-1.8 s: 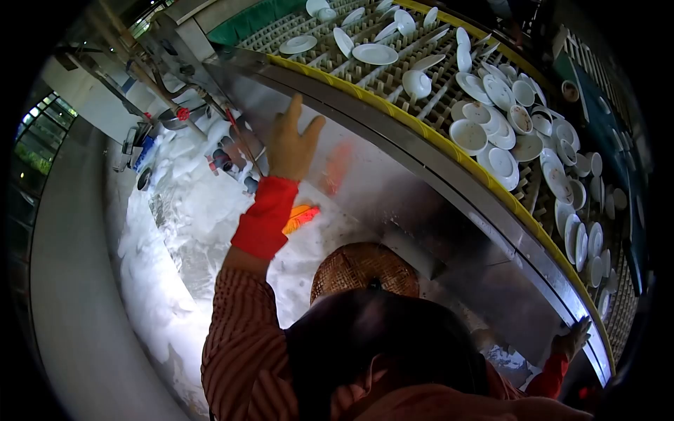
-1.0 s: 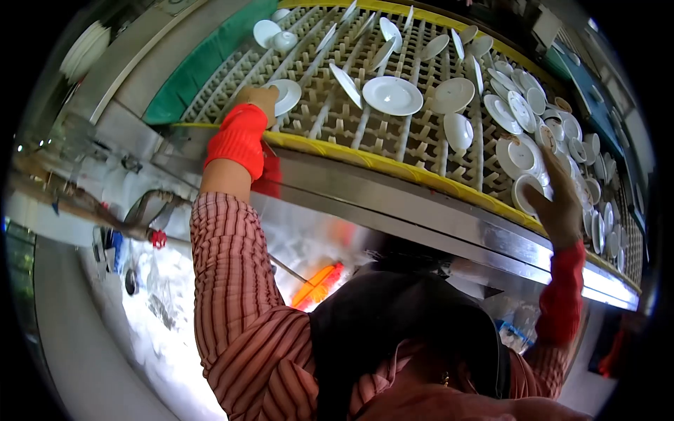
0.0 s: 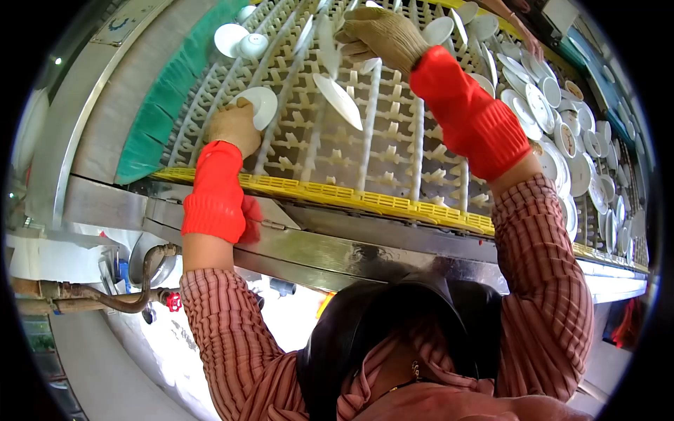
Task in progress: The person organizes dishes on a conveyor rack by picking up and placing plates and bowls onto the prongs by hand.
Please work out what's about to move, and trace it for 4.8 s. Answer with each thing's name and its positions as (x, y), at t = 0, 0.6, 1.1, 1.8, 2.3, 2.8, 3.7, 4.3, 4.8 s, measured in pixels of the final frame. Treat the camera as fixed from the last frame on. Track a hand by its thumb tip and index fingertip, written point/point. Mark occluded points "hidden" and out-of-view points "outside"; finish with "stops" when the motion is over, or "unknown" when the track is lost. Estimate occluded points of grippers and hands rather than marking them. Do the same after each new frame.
white plate: (327, 47) (345, 45) (345, 45) hidden hidden hidden hidden hidden hidden
white plate: (338, 101) (338, 101) (333, 95) (382, 111) stops
white plate: (479, 86) (460, 98) (441, 36) stops
white plate: hidden hidden hidden (550, 169) (538, 166) (473, 91) (423, 134) stops
small white plate: hidden hidden hidden hidden hidden (552, 158) (512, 102) (450, 74) (456, 87)
white plate: hidden hidden hidden hidden hidden (526, 149) (515, 135) stops
white plate: hidden hidden hidden (551, 131) (551, 131) (551, 131) (551, 131) (553, 117) (586, 168)
left hand: (248, 128)/(239, 104) (268, 91)/(240, 94) (353, 85)/(332, 98) (524, 191)/(541, 168) (522, 166)/(533, 152) (474, 96)/(455, 89) (528, 158)/(519, 124) (446, 82)/(437, 71) (519, 109)/(488, 69)
right hand: (344, 31)/(341, 31) (468, 90)/(475, 82) (456, 51)/(458, 48) (555, 184)/(562, 164) (542, 188)/(551, 152) (539, 165)/(541, 142) (523, 110)/(524, 100) (518, 112)/(512, 94) (550, 121)/(543, 103)

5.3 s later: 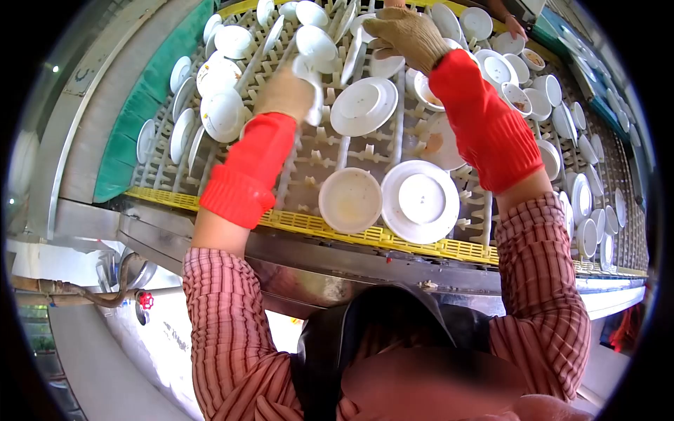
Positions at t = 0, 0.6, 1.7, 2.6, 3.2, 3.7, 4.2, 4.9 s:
white plate: (307, 89) hidden (319, 102) hidden hidden hidden hidden hidden
white bowl: (351, 200) (351, 200) (375, 204) hidden (265, 179) stops
stained white plate: (444, 142) (444, 142) (444, 142) (444, 142) (467, 127) (427, 116) (433, 124) (433, 124)
white plate: hidden hidden (505, 145) (458, 68) (395, 89) stops
white plate: hidden hidden hidden (502, 148) (499, 137) (515, 119) (484, 155) (484, 155)
small white bowl: (430, 91) (428, 79) (380, 144) stops
small white bowl: hidden hidden hidden hidden (548, 158) (540, 152) (530, 146) (507, 146)
left hand: (298, 82)/(294, 69) (310, 100)/(316, 66) (393, 218)/(374, 180) (307, 140)/(286, 128) (496, 160)/(485, 121) (450, 124)/(419, 98) (440, 207)/(423, 157) (444, 200)/(425, 178)
right hand: (381, 41)/(374, 35) (433, 106)/(425, 81) (497, 162)/(507, 126) (472, 61)/(467, 45) (499, 169)/(503, 127) (520, 112)/(516, 97) (528, 147)/(533, 133) (527, 125)/(525, 105)

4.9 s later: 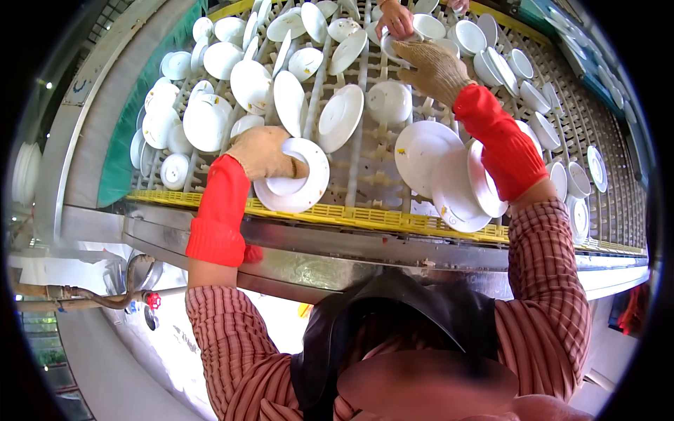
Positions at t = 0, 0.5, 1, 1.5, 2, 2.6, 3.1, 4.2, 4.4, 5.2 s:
large white plate: (292, 176) (259, 147) (271, 153) stops
large white plate: (430, 158) (430, 158) (438, 140) (362, 162) (389, 151) stops
large white plate: (461, 193) (461, 193) (461, 193) (461, 193) (458, 174) (417, 53) (423, 61) stops
white plate: (488, 179) (487, 181) (476, 187) (478, 168) (476, 88) (462, 113) stops
white bowl: hidden hidden hidden hidden hidden hidden hidden (447, 138) (436, 187) (435, 181)
small white bowl: hidden hidden hidden hidden hidden (537, 123) (471, 105) (474, 113) stops
large white plate: hidden hidden (533, 160) (533, 160) (533, 160) (533, 160) (533, 160) (533, 160) (526, 156) (423, 71)
left hand: (296, 167)/(287, 152) (267, 157)/(243, 146) (422, 164)/(426, 148) (378, 165)/(349, 149) (464, 217)/(456, 162) (430, 44)/(408, 47) (447, 72)/(432, 62) (458, 112)/(450, 113) (457, 155)/(441, 158) (529, 222)/(531, 212)
right hand: (402, 75)/(398, 56) (471, 144)/(471, 122) (473, 220)/(475, 151) (488, 202)/(480, 151) (488, 68)/(481, 60) (528, 122)/(534, 111) (485, 106)/(485, 89) (535, 134)/(529, 120) (531, 154)/(526, 139) (531, 97)/(525, 80)

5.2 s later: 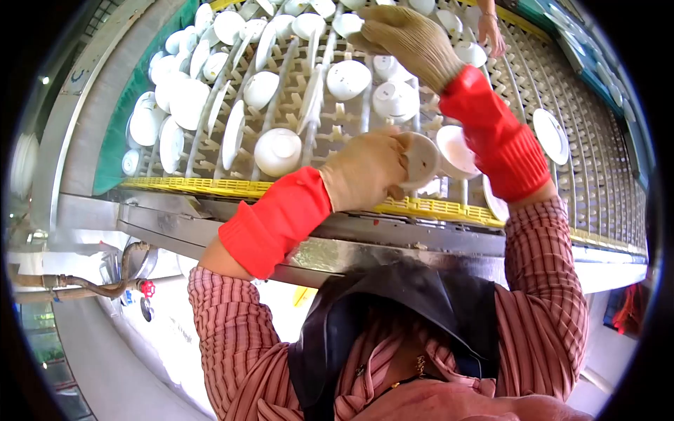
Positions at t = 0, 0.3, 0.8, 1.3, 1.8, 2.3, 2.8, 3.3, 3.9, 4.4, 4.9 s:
white bowl: (415, 160) (334, 149) (340, 145) (347, 141) (347, 141) (347, 141) (347, 141) hidden hidden hidden hidden
white bowl: (457, 151) (453, 151) (447, 129) stops
large white plate: (495, 196) (495, 196) (495, 196) (495, 196) (495, 196) (495, 196) (525, 187) (407, 145) (447, 153) stops
small white plate: (551, 136) (551, 136) (551, 136) (557, 135) (552, 125) (510, 94) (511, 102) stops
small white bowl: hidden hidden hidden (548, 124) (529, 102) (450, 79) (438, 84) (438, 84) (438, 84) (438, 84) hidden
left hand: (397, 185)/(404, 174) (348, 112)/(340, 110) (422, 144)/(421, 111) (538, 176)/(537, 137) (531, 118)/(527, 105) (493, 122)/(483, 96) (545, 190)/(531, 155) (426, 147)/(383, 134) (559, 219)/(552, 202) (562, 209)/(550, 195) unknown
right hand: (367, 41)/(370, 26) (460, 178)/(455, 131) (512, 121)/(504, 112) (555, 155)/(570, 131) (556, 142)/(561, 125) (558, 88)/(547, 74) (584, 196)/(581, 180) (589, 205)/(584, 194) (606, 200)/(598, 202) (608, 216)/(607, 213) unknown

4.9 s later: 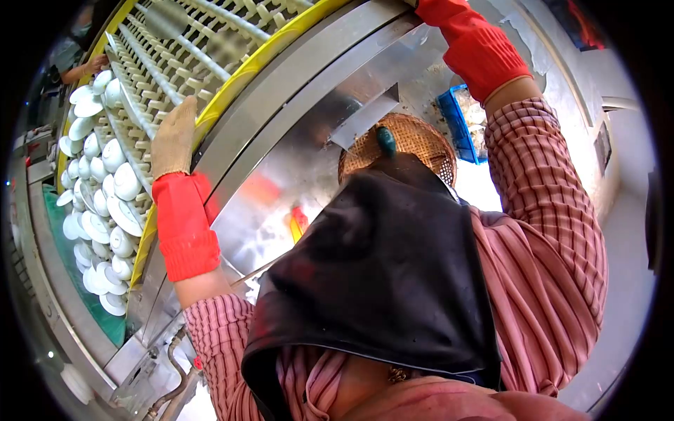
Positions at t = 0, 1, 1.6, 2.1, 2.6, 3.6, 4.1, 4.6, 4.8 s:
white plate: hidden outside outside outside outside (162, 49) stops
small white bowl: hidden hidden hidden hidden hidden outside outside (195, 30) (195, 30)

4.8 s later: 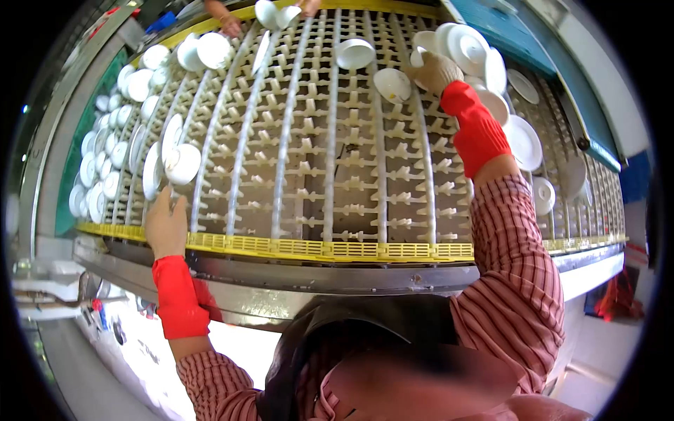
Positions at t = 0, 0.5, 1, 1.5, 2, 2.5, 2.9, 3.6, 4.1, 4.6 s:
small white bowl: (421, 58) (227, 110) (226, 135) stops
small white bowl: hidden (434, 99) (436, 104) (270, 106) (262, 100) (262, 100) (262, 100) (262, 100) (272, 95) (293, 125)
white bowl: hidden (482, 130) (482, 130) (482, 130) (480, 135) (450, 142) (328, 119) stops
large white plate: hidden hidden hidden hidden hidden hidden (455, 102) (440, 91) (443, 115) (426, 125)
left hand: (180, 199)/(167, 190) (187, 197)/(176, 188) (221, 183)/(204, 158) (216, 181)/(205, 168) (358, 184)/(344, 153) (432, 230)/(448, 191) (387, 195)/(371, 172) (252, 138)/(216, 133) (291, 96)/(268, 80) (372, 183)/(350, 155)
right hand: (407, 70)/(421, 59) (258, 119)/(231, 98) (423, 122)/(440, 104) (319, 103)/(319, 86) (472, 112)/(478, 108) (463, 124)/(443, 99) (357, 114)/(342, 74) (432, 78)/(447, 73) (441, 93)/(439, 94) (419, 101)/(407, 86)

